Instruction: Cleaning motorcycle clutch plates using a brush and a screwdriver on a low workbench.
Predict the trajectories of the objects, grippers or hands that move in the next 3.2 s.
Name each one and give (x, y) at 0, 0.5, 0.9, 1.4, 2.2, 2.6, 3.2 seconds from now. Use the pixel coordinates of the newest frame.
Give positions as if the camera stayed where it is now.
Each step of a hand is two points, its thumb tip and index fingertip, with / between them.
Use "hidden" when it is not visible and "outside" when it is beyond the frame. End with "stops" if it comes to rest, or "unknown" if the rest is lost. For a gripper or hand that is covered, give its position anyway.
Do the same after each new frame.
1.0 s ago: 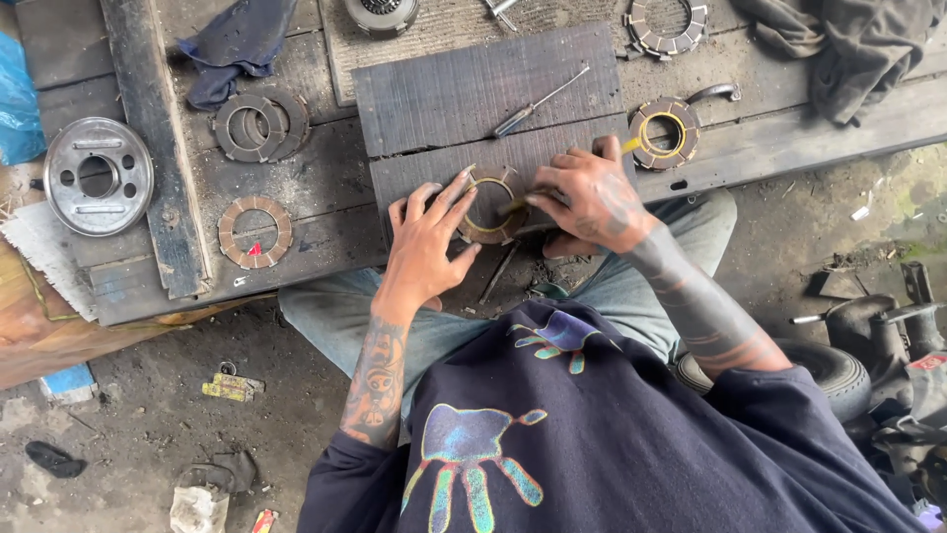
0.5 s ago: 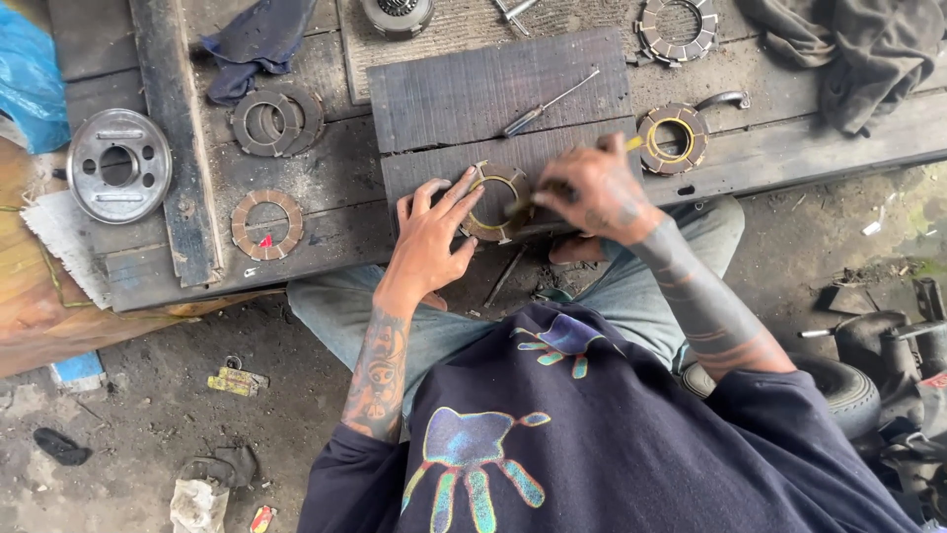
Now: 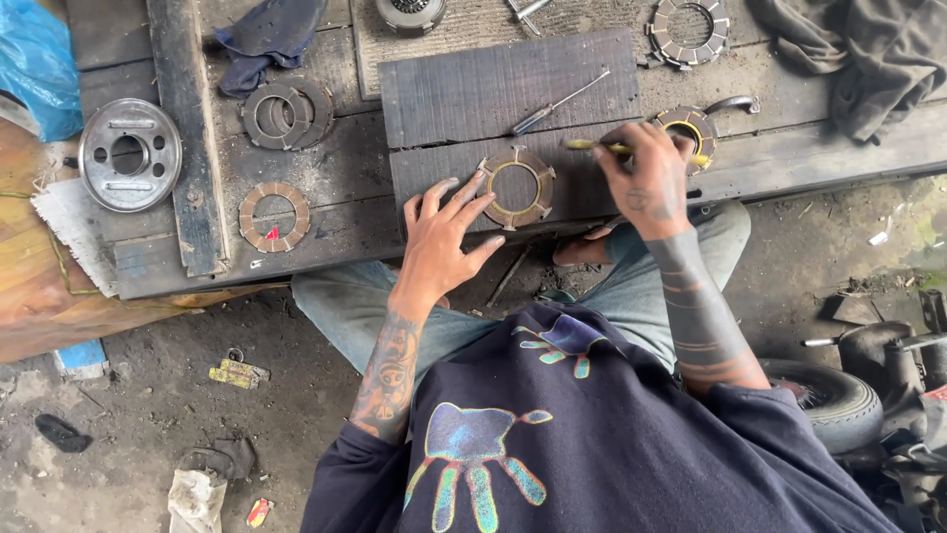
yellow-handled brush: (627, 148) (587, 190) (617, 154) (622, 185) (598, 190) (603, 182) (578, 190)
brown tabbed clutch friction plate: (515, 188) (504, 197) (514, 187) (512, 183) (504, 189) (495, 195) (496, 193)
left hand: (500, 239)/(492, 199) (492, 224)/(485, 187) (490, 228)/(485, 196) (512, 233)/(489, 212) (512, 233)/(501, 216) stops
right hand: (594, 156)/(604, 145) (562, 203)/(559, 194) (584, 163)/(585, 153) (587, 193)/(586, 182) (561, 200)/(559, 193) (567, 193)/(567, 186) (548, 205)/(549, 194)

